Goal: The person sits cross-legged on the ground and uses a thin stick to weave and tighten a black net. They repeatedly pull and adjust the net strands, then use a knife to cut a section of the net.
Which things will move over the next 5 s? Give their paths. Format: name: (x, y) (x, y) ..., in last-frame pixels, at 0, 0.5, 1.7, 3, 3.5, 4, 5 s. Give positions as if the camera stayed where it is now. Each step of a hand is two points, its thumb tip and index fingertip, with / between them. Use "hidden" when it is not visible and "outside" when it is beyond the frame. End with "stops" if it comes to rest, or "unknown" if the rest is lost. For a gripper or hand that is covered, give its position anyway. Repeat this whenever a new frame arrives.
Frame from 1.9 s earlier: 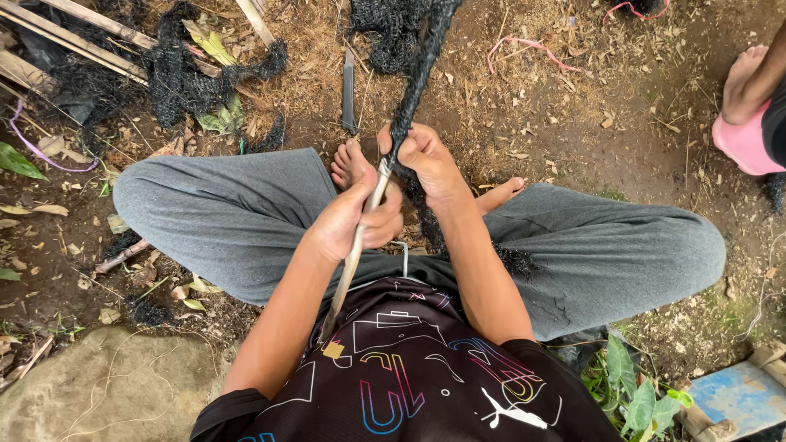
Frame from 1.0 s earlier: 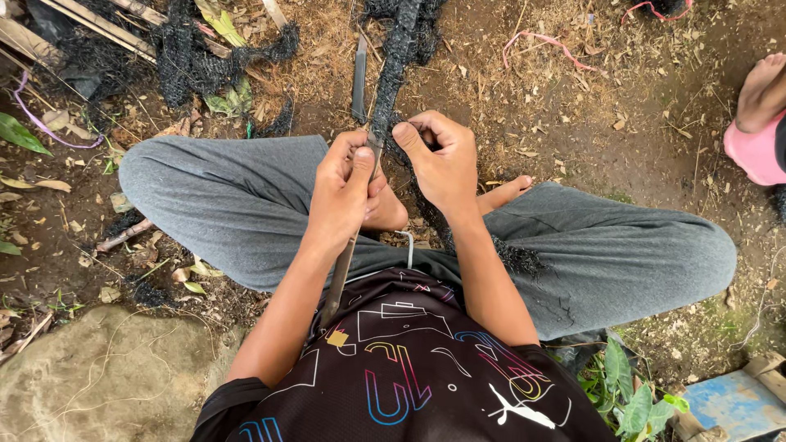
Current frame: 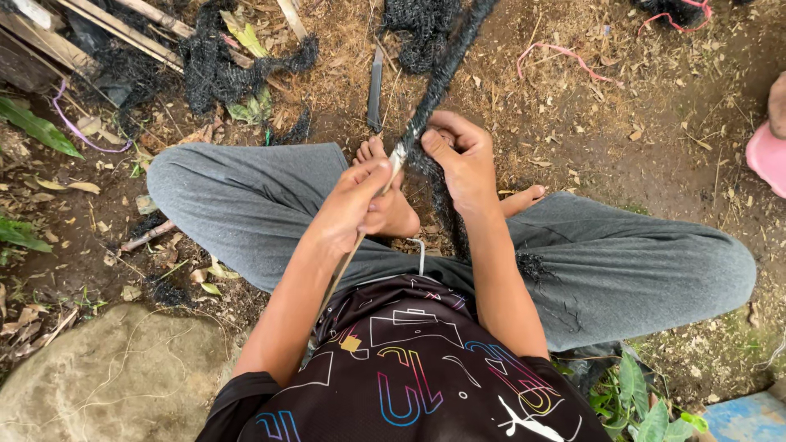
bamboo stick wrapped in black netting: (430, 98) (425, 99) (412, 107) (406, 102) (413, 102) (414, 102) (433, 102)
left hand: (384, 164)/(391, 188) (387, 175)/(392, 189) (371, 185)/(362, 225) (385, 176)/(387, 172) (383, 182)/(382, 211) (376, 175)/(384, 188) (387, 164)/(391, 203)
right hand: (421, 134)/(418, 113) (411, 134)/(416, 142) (404, 170)/(381, 163) (394, 129)/(395, 127) (397, 150)/(390, 152) (399, 134)/(389, 130) (415, 139)/(403, 130)

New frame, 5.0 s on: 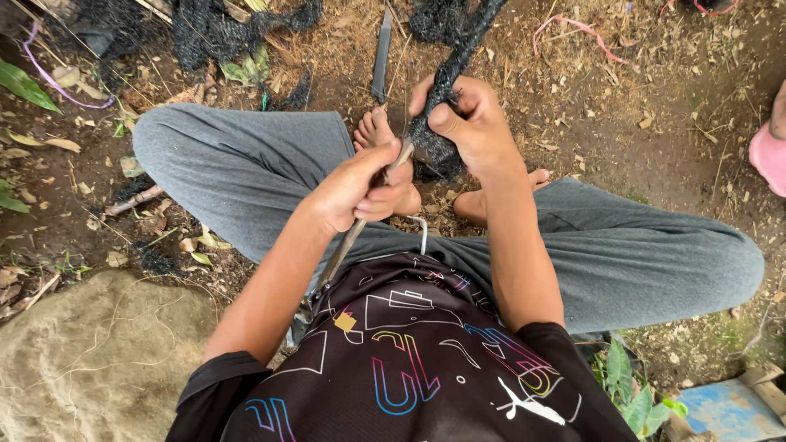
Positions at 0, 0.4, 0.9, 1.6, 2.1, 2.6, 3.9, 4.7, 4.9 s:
bamboo stick wrapped in black netting: (450, 74) (434, 67) (457, 64) (436, 66) (422, 50) (435, 23) (461, 32) (489, 31) outside
left hand: (395, 140)/(397, 182) (391, 137)/(403, 162) (392, 136)/(386, 187) (391, 140)/(399, 173) (385, 148)/(395, 170) (372, 137)/(387, 175) (411, 154)/(410, 185) (409, 158)/(422, 182) (400, 139)/(413, 161)
right hand: (429, 114)/(415, 104) (416, 98)/(409, 86) (423, 121)/(412, 111) (422, 121)/(406, 101) (408, 117)/(402, 103) (401, 109)/(394, 116) (439, 112)/(429, 114) (440, 116)/(430, 113) (440, 102)/(443, 112)

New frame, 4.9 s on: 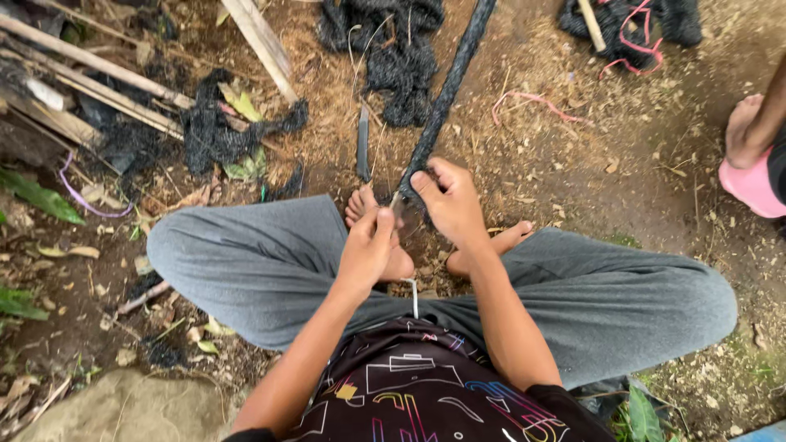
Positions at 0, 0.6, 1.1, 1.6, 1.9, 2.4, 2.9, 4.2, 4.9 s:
bamboo stick wrapped in black netting: (452, 83) (445, 71) (434, 76) (354, 113) (324, 86) (213, 217) (266, 270) (330, 232) (433, 136)
left hand: (384, 211)/(399, 227) (389, 211)/(401, 239) (406, 211)/(398, 245) (411, 261)/(407, 271) (419, 238)/(420, 234) (440, 255)/(426, 210) (407, 247)/(390, 234) (429, 219)/(431, 202) (437, 142)/(441, 118)
right hand: (415, 175)/(420, 182) (420, 193)/(425, 197) (418, 178)/(410, 179) (416, 241)/(386, 257) (407, 202)/(398, 184) (438, 215)/(435, 200) (411, 240)/(415, 234) (450, 195)/(452, 182) (457, 140)/(465, 132)

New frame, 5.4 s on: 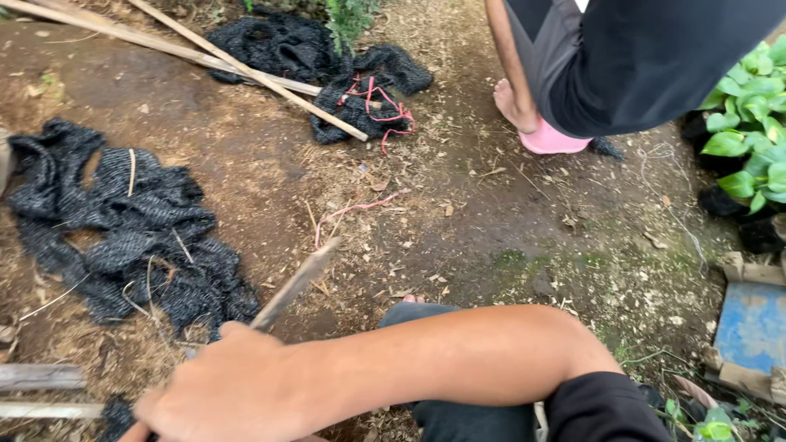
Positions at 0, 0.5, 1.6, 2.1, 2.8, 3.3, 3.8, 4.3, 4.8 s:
bamboo stick wrapped in black netting: (264, 319) (241, 346) outside outside outside outside outside outside outside
thin tan string: hidden hidden hidden hidden hidden hidden (99, 440) (238, 341) (219, 353)
left hand: (215, 414)/(199, 390) (197, 403)/(177, 377) (165, 404)/(142, 411) unknown
right hand: outside/(181, 416) outside outside outside outside (232, 366)/(231, 358) (29, 417)/(37, 408) (235, 340)/(249, 338) (238, 317)/(244, 322)

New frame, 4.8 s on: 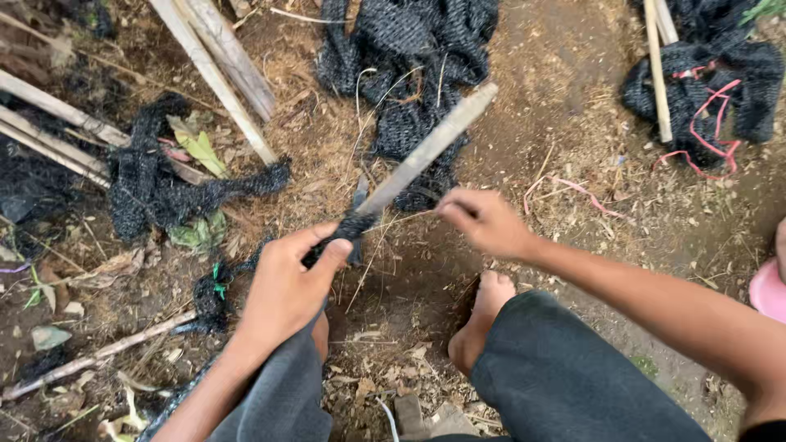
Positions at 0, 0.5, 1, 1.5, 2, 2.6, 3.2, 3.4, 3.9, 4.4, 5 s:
bamboo stick wrapped in black netting: (227, 356) (259, 266) (218, 251) (249, 254) (209, 359) (255, 334) (254, 333) (253, 335) (253, 339) (247, 339) (272, 323)
thin tan string: (399, 220) (421, 242) (422, 236) (449, 258) (404, 292) (384, 271) (379, 272) (376, 273) (380, 274) (382, 264) (378, 276)
left hand: (342, 247)/(343, 234) (274, 268)/(274, 251) (225, 265)/(221, 247) (253, 257)/(252, 249) (311, 219)/(303, 200) (360, 226)/(364, 203) (359, 216)/(368, 217) (358, 216)/(338, 208) (360, 231)/(363, 219) (371, 240)/(360, 222) (348, 241)/(351, 229)
right hand: (437, 204)/(431, 209) (535, 219)/(533, 226) (625, 184)/(607, 203) (707, 205)/(691, 203) (491, 188)/(496, 199) (384, 213)/(392, 228) (378, 227)/(389, 219) (376, 232)/(381, 192) (379, 231)/(386, 201) (391, 222)/(392, 207) (390, 238)/(392, 228)

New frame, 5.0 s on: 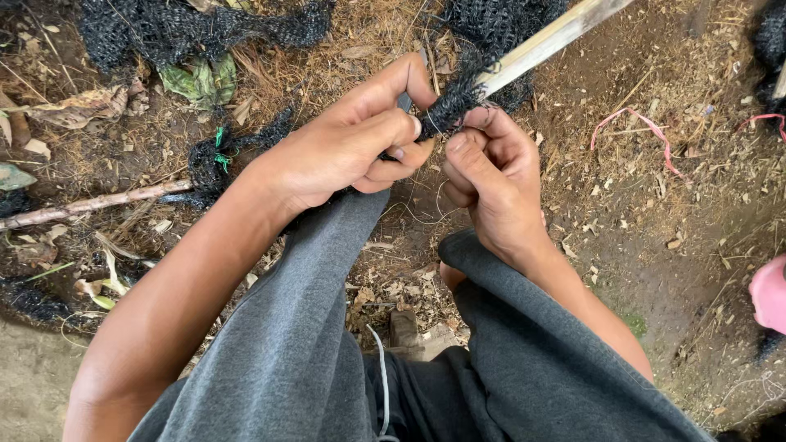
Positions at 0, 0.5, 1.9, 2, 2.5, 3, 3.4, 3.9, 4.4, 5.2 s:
bamboo stick wrapped in black netting: (301, 215) (310, 214) (264, 184) (266, 184) (255, 187) (244, 195) (245, 197) (245, 196) (242, 186) (304, 183)
thin tan string: (436, 184) (438, 179) (451, 129) (448, 128) (447, 125) (440, 130) (442, 130) (447, 128) (434, 128) (436, 147)
left hand: (413, 131)/(422, 115) (413, 121)/(414, 103) (416, 111)/(412, 57) (418, 107)/(408, 62) (424, 100)/(401, 87) (420, 99)/(402, 104) (413, 119)/(403, 92) (422, 105)/(403, 91) (414, 84)/(393, 72) (430, 111)/(422, 125)
right hand: (459, 140)/(462, 127) (463, 138)/(456, 121) (469, 136)/(440, 102) (466, 138)/(437, 102) (469, 143)/(448, 116) (452, 143)/(431, 102) (465, 139)/(430, 106) (468, 139)/(431, 104) (445, 137)/(433, 123) (454, 134)/(450, 135)

